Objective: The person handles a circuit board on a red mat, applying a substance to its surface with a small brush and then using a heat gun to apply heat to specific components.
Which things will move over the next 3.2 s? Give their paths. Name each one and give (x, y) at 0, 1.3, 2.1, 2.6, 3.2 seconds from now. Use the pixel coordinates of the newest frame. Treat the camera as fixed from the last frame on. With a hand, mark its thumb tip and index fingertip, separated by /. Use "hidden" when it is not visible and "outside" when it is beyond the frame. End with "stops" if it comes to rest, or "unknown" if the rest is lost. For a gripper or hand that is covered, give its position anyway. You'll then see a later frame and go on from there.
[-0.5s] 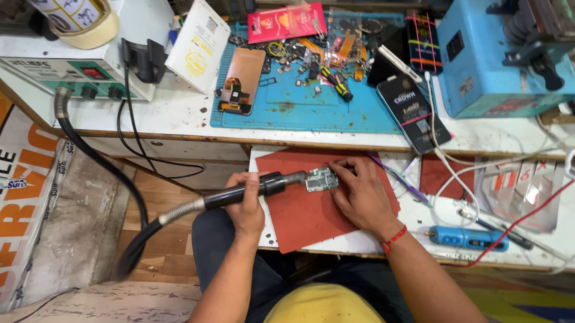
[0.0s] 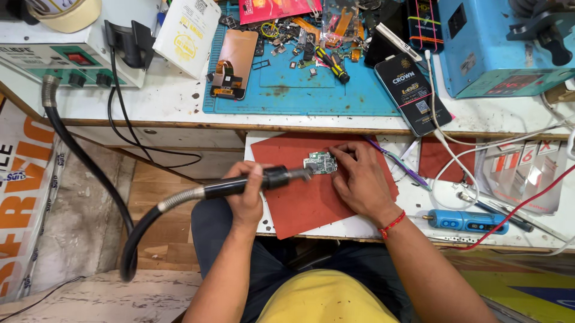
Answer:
black heat gun with hose: (252, 183) (248, 182) (260, 187) (262, 189) (280, 210)
left hand: (258, 168)/(259, 176) (257, 165)/(258, 172) (275, 175)/(271, 180) (277, 178)/(273, 181) (296, 211)/(290, 194)
right hand: (336, 174)/(331, 149) (336, 175)/(328, 152) (336, 175)/(330, 151) (335, 177)/(329, 152) (319, 205)/(304, 177)

